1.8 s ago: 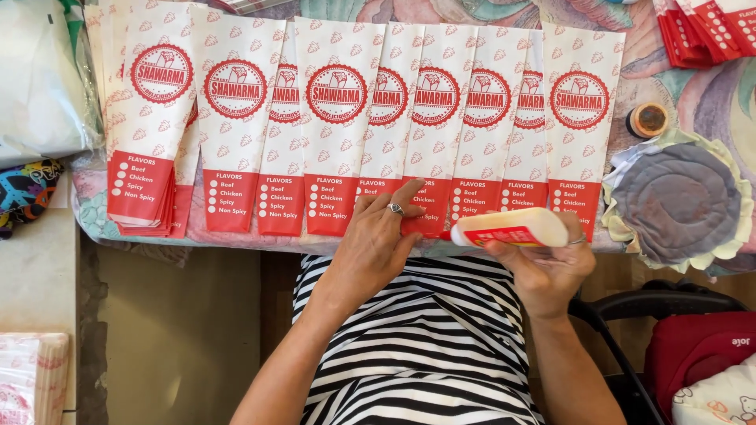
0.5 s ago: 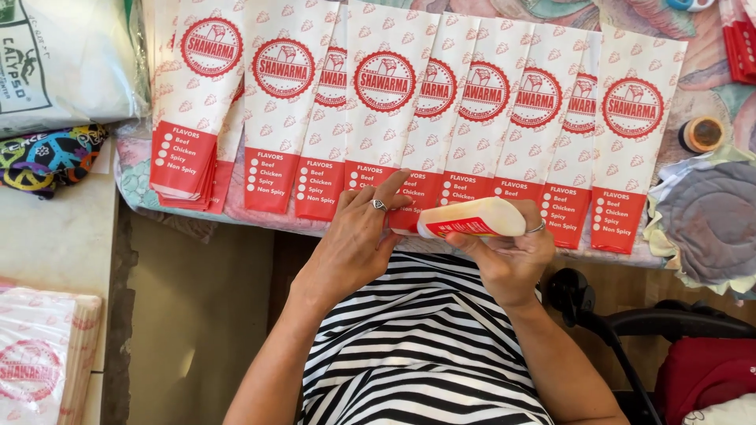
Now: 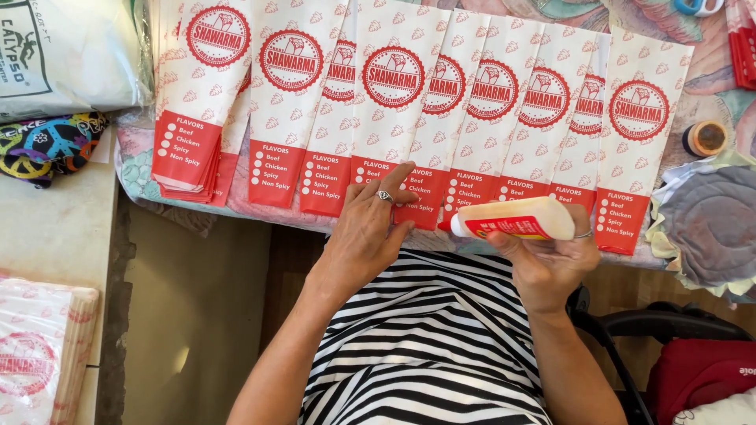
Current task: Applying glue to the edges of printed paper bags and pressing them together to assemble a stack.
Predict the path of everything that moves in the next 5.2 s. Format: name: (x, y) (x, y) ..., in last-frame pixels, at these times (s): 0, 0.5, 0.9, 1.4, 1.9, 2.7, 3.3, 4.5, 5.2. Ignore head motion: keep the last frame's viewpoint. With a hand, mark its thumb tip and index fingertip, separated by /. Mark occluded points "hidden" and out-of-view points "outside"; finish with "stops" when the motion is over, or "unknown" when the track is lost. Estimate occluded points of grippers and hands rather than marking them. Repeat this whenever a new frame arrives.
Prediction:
white glue bottle with red label and nozzle: (512, 221) (466, 220) (498, 218) (415, 203) (457, 211) (464, 207) (353, 187) (417, 187) (332, 170)
left hand: (406, 221)/(410, 165) (394, 208)/(410, 170) (370, 199)/(378, 156) (358, 233)/(360, 165) (363, 218)/(359, 172) (323, 193)/(329, 155) (307, 227)/(307, 186) (288, 197)/(296, 178) (262, 197)/(228, 153)
right hand: (497, 237)/(538, 214) (454, 236)/(491, 212) (485, 232)/(528, 208) (408, 220)/(437, 194) (446, 227)/(482, 200) (451, 224)/(491, 196) (347, 209)/(373, 177) (406, 207)/(440, 179) (324, 191)/(351, 157)

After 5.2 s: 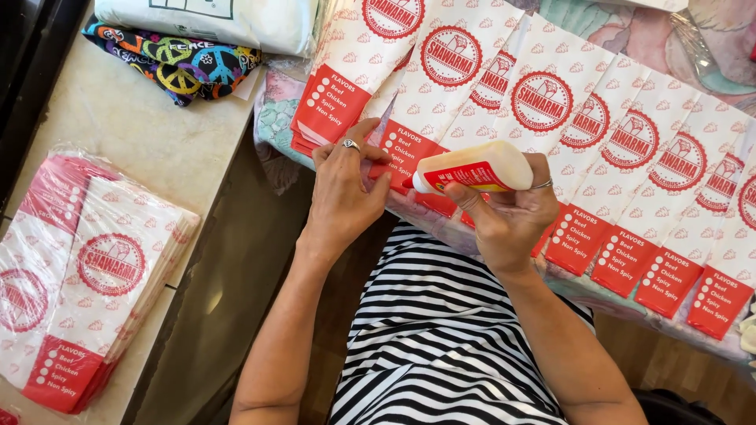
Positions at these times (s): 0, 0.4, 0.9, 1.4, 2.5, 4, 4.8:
white glue bottle with red label and nozzle: (470, 170) (426, 155) (465, 173) (434, 166) outside outside outside
left hand: (385, 175)/(378, 125) (372, 194)/(373, 127) (382, 181)/(374, 119) (369, 167)/(372, 116) (642, 258)/(686, 252) (704, 317)/(699, 318) (708, 319)/(716, 300)
right hand: (454, 187)/(495, 163) (410, 175)/(446, 150) (450, 190)/(489, 167) (421, 185)/(457, 159) outside outside outside

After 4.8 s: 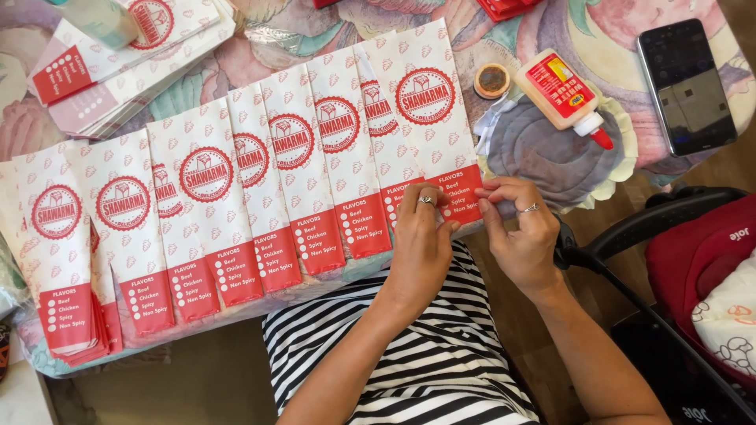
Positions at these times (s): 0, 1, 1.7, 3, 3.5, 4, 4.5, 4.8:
left hand: (456, 219)/(447, 201) (406, 245)/(404, 236) (406, 241)/(402, 245) (403, 240)/(400, 226) (362, 261)/(354, 248) (360, 266)/(358, 259) (360, 253)/(354, 258) (360, 253)/(350, 251)
right hand: (481, 196)/(489, 202) (425, 239)/(421, 229) (428, 232)/(431, 234) (413, 227)/(425, 220) (378, 257)/(373, 239) (386, 257)/(382, 253) (376, 247)/(387, 253) (368, 243)/(380, 235)

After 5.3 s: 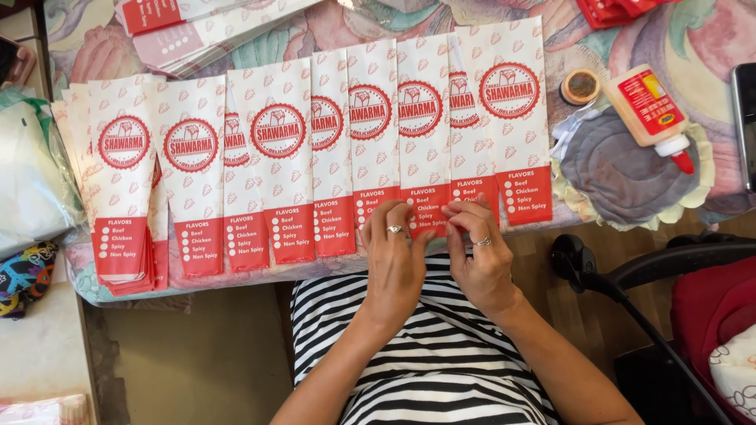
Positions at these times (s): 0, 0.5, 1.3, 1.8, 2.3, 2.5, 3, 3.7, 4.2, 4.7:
left hand: (431, 228)/(412, 212) (413, 234)/(419, 218) (373, 252)/(369, 241) (371, 251)/(372, 247) (374, 243)/(365, 246) (371, 240)/(361, 233) (377, 236)/(359, 226) (339, 255)/(338, 244) (324, 260)/(316, 246) (320, 254)/(318, 254)
right hand: (446, 222)/(449, 221) (443, 222)/(449, 217) (395, 247)/(390, 238) (399, 244)/(396, 245) (391, 239)/(401, 244) (381, 234)/(394, 224) (396, 232)/(393, 228) (389, 232)/(372, 227) (347, 258)/(337, 247) (341, 249)/(344, 250)

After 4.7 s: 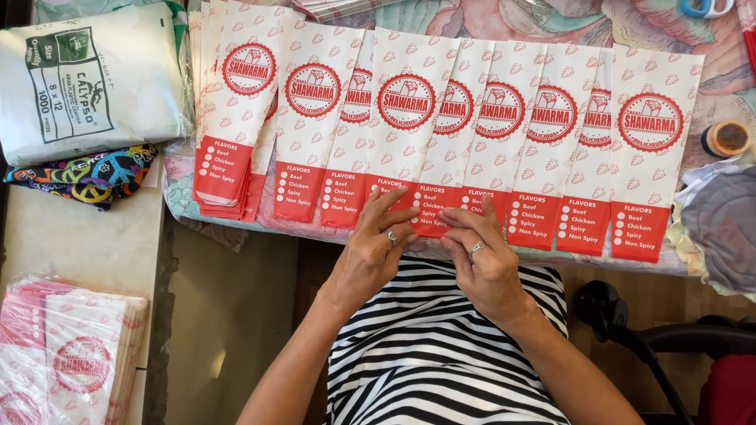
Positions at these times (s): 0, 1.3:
left hand: (417, 235)/(414, 234) (412, 223)/(406, 213)
right hand: (443, 235)/(445, 237) (433, 222)/(441, 212)

